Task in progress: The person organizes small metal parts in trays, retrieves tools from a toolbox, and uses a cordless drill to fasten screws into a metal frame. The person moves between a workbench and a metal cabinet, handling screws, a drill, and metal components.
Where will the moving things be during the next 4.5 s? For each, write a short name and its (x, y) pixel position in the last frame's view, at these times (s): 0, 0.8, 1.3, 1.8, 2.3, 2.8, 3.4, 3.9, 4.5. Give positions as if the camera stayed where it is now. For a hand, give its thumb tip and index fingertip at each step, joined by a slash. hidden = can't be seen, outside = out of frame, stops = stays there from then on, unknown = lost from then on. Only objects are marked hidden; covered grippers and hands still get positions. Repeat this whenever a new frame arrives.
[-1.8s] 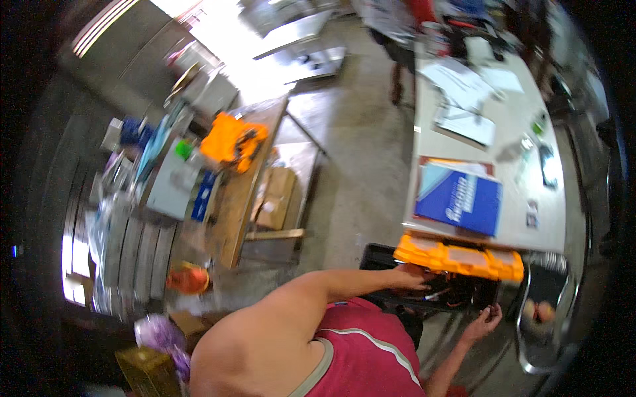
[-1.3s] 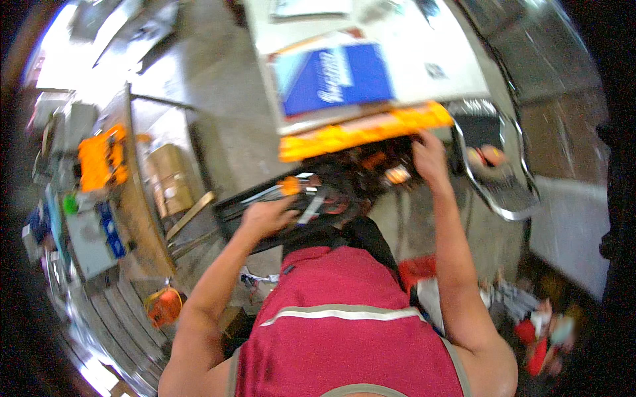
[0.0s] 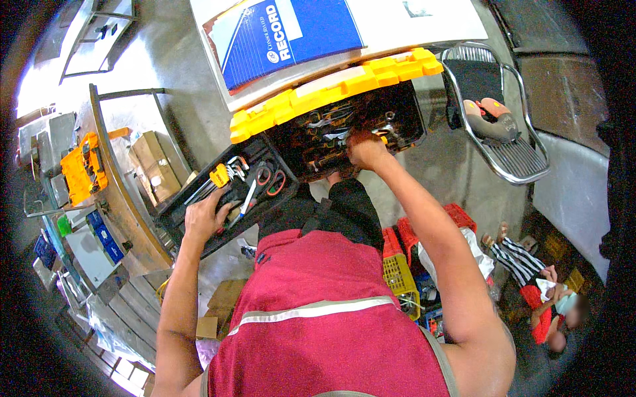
orange-handled hand tool: hidden (371, 144) (371, 144) (371, 144) (371, 144) (371, 144) (390, 107) (380, 116) (380, 116)
right hand: (349, 152)/(354, 147) (320, 148)/(319, 128) (320, 124)/(313, 106) (331, 149)/(328, 142) (354, 142)/(349, 134) (320, 156)/(324, 143) (341, 114)/(336, 94) (323, 155)/(323, 139) (328, 163)/(323, 143)

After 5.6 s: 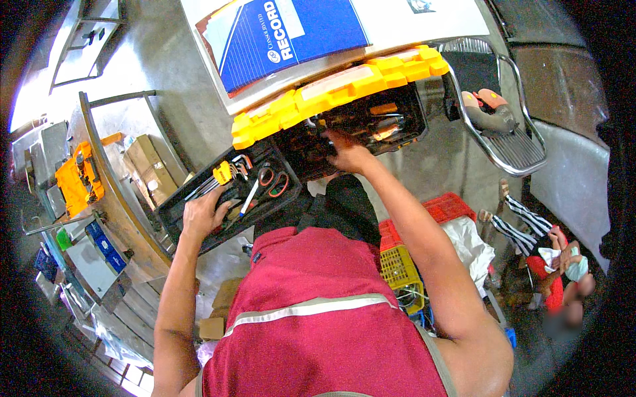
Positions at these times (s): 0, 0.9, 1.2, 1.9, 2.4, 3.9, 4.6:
black plastic tool tray: (229, 195) (240, 192) (243, 186) (200, 207) (177, 85) (263, 60) (263, 60)
left hand: (229, 204)/(223, 186) (252, 197)/(243, 181) (254, 191)/(246, 177) (206, 212)/(199, 197) (165, 89)/(158, 72) (356, 166)/(333, 155) (317, 147)/(311, 139)
right hand: (330, 160)/(327, 138) (352, 136)/(354, 119) (371, 87)/(371, 72) (369, 97)/(370, 95) (359, 101)/(364, 98) (413, 97)/(404, 86) (418, 97)/(409, 89)

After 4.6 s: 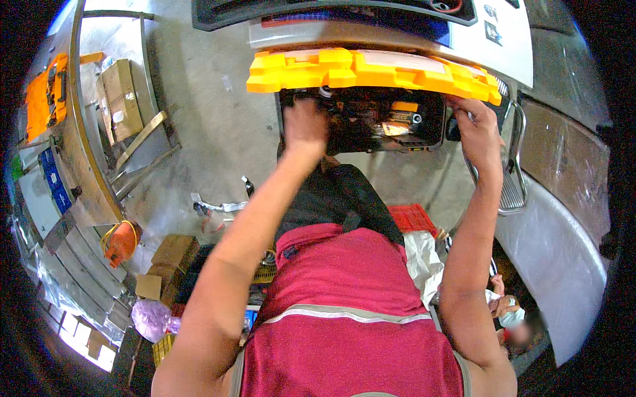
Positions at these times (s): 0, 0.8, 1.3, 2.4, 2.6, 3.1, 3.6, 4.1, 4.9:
black toolbox with yellow lid: (368, 95) (394, 90) (410, 95) (394, 89) stops
long screwdriver with black and yellow handle: hidden hidden hidden hidden hidden (342, 152) (355, 150) (354, 173) (379, 102)
pliers with yellow and gray handles: hidden hidden hidden hidden hidden (332, 128) (332, 128) (341, 149) hidden
orange-handled hand tool: (403, 106) (403, 106) (350, 113) (402, 118) stops
left hand: (321, 117)/(316, 106) (378, 97)/(386, 87) (306, 135)/(301, 120) (366, 85)/(363, 62) (358, 105)/(358, 80) (311, 170)/(307, 145) (322, 162)/(318, 139) (314, 182)/(320, 156) (310, 143)/(305, 123)

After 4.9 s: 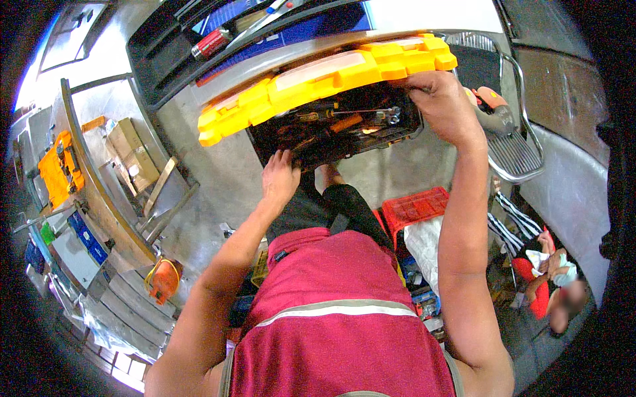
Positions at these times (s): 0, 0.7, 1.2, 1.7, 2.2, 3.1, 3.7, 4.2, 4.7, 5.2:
long screwdriver with black and yellow handle: (328, 114) hidden hidden hidden hidden hidden hidden hidden (305, 159) (400, 180)
pliers with yellow and gray handles: hidden hidden hidden hidden (333, 186) (334, 200) (326, 177) hidden hidden hidden
orange-handled hand tool: (346, 124) (332, 134) (344, 120) (354, 96) stops
left hand: (297, 164)/(287, 146) (298, 162)/(300, 135) (292, 147)/(301, 120) (287, 145)/(283, 135) (329, 215)/(313, 205) (328, 226)/(312, 215) (323, 206)/(305, 195) (281, 127)/(280, 116) (267, 163)/(259, 152) (264, 54)/(247, 31)
right hand: (414, 93)/(406, 87) (415, 91)/(406, 86) (409, 90)/(396, 81) (410, 88)/(404, 83) (415, 91)/(404, 81) (414, 89)/(406, 81) (409, 80)/(404, 76) (411, 89)/(405, 81) (375, 157)/(375, 151) (395, 144)/(383, 135)

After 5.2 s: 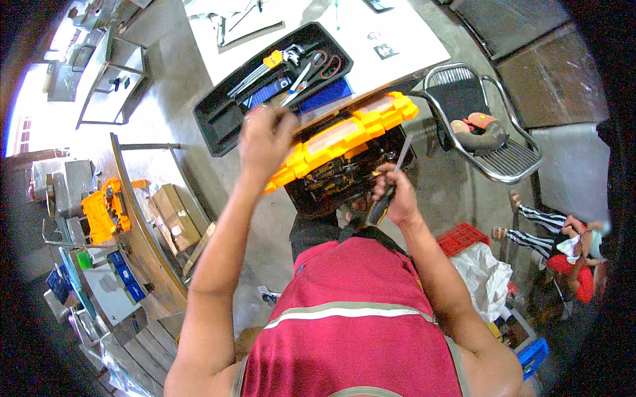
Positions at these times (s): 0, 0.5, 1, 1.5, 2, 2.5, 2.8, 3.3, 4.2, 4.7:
black plastic tool tray: (273, 86) (257, 127) (327, 209) (353, 169) (358, 164) (355, 167) (358, 164) (356, 165) hidden hidden
black toolbox with yellow lid: (343, 154) (340, 154) (340, 147) (343, 150) (349, 145) (349, 144) (347, 146) (346, 146) (349, 167) (350, 167)
long screwdriver with black and yellow handle: (390, 187) (406, 149) (416, 126) (419, 128) (425, 128) (428, 130) (427, 129) (426, 127) (417, 192) (419, 192)
left hand: (293, 121)/(282, 108) (243, 138)/(235, 123) (322, 223)/(318, 201) (348, 175)/(358, 159) (346, 170)/(359, 155) (343, 169)/(354, 153) (352, 169)/(365, 154) (350, 169)/(360, 155) (309, 220)/(310, 214) (310, 210)/(323, 215)
right hand: (389, 171)/(380, 167) (393, 128)/(389, 126) (397, 112)/(397, 119) (400, 113)/(400, 121) (409, 111)/(407, 120) (411, 112)/(410, 121) (410, 113)/(412, 123) (412, 111)/(411, 120) (415, 183)/(412, 174) (417, 175)/(414, 180)

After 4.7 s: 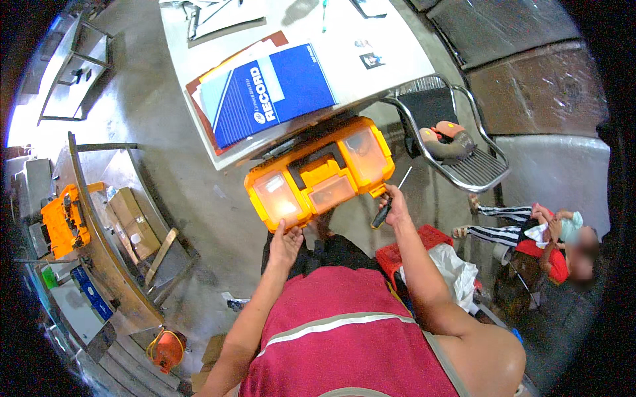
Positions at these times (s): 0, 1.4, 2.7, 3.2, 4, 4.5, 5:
long screwdriver with black and yellow handle: (390, 200) (367, 197) (320, 207) (245, 207) (123, 202) (65, 207) (69, 216)
left hand: (278, 220)/(291, 225) (356, 179)/(354, 153) (227, 307)/(226, 304) (230, 306)/(238, 306) (127, 214)/(132, 207) (66, 200)/(73, 210) (69, 204)/(73, 215)
right hand: (387, 184)/(385, 188) (367, 182)/(372, 187) (318, 190)/(317, 194) (305, 221)/(312, 224) (109, 187)/(109, 190) (78, 155)/(82, 155) (63, 157)/(67, 159)

